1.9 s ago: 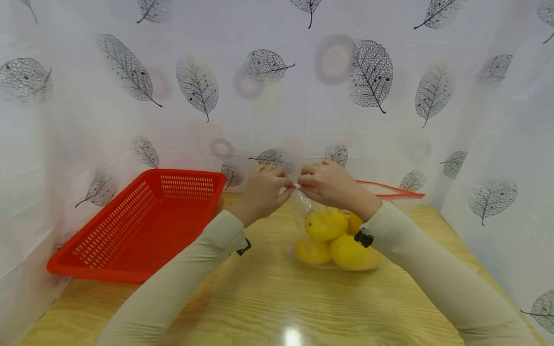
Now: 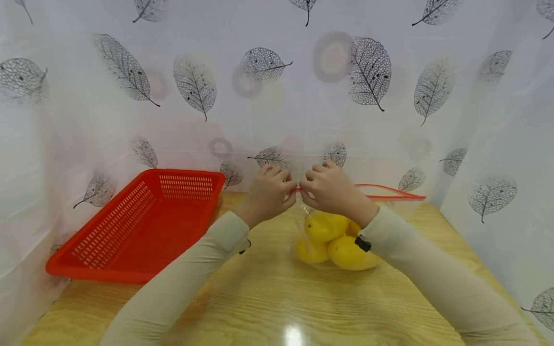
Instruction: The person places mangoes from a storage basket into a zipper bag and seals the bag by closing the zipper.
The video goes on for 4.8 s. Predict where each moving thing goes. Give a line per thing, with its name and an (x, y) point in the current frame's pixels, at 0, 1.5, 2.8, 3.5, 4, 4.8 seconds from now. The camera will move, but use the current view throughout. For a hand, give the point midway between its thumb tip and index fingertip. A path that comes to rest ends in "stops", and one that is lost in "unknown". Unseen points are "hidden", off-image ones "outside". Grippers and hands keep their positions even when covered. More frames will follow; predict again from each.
right hand: (305, 189) (325, 192) (330, 191) (345, 194) (349, 197) (356, 198)

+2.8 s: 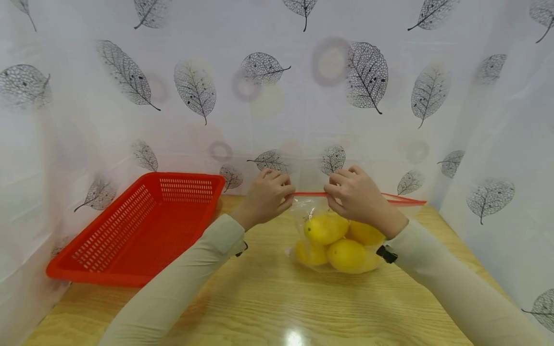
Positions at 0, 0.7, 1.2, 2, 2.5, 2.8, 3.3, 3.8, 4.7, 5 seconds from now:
right hand: (329, 193) (343, 196) (348, 198) (354, 199) (360, 199) (365, 199) (368, 198) (368, 198) (376, 199) (380, 199)

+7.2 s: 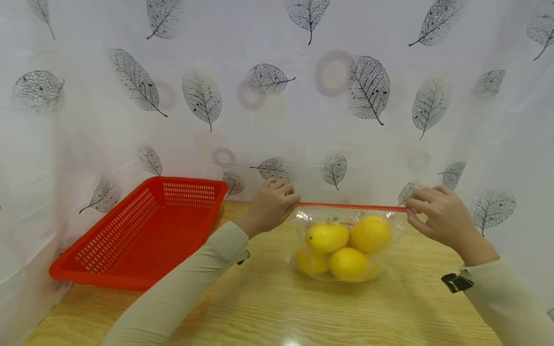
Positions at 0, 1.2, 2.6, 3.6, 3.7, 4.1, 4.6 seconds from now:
clear zipper bag of mangoes: (345, 243) (345, 245) (345, 248) (352, 254) (353, 254) (355, 255) (364, 257)
left hand: (297, 204) (295, 206) (296, 211) (322, 237) (325, 239) (332, 246) (360, 271)
right hand: (407, 209) (410, 210) (404, 226) (408, 208) (408, 204) (401, 205) (397, 218)

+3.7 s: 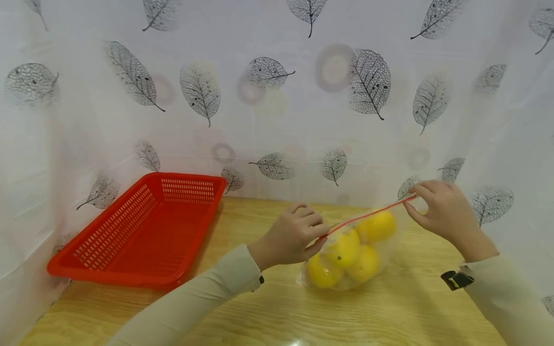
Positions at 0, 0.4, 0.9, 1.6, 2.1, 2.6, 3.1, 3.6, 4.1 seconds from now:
clear zipper bag of mangoes: (353, 250) (355, 252) (364, 253) (375, 261) (381, 265) (394, 269) (383, 259) (368, 248) (376, 234)
left hand: (325, 236) (333, 242) (360, 267) (325, 265) (333, 282) (345, 280) (330, 266) (315, 247) (325, 235)
right hand: (409, 200) (401, 201) (397, 214) (419, 225) (421, 231) (421, 243) (411, 234) (402, 227) (410, 216)

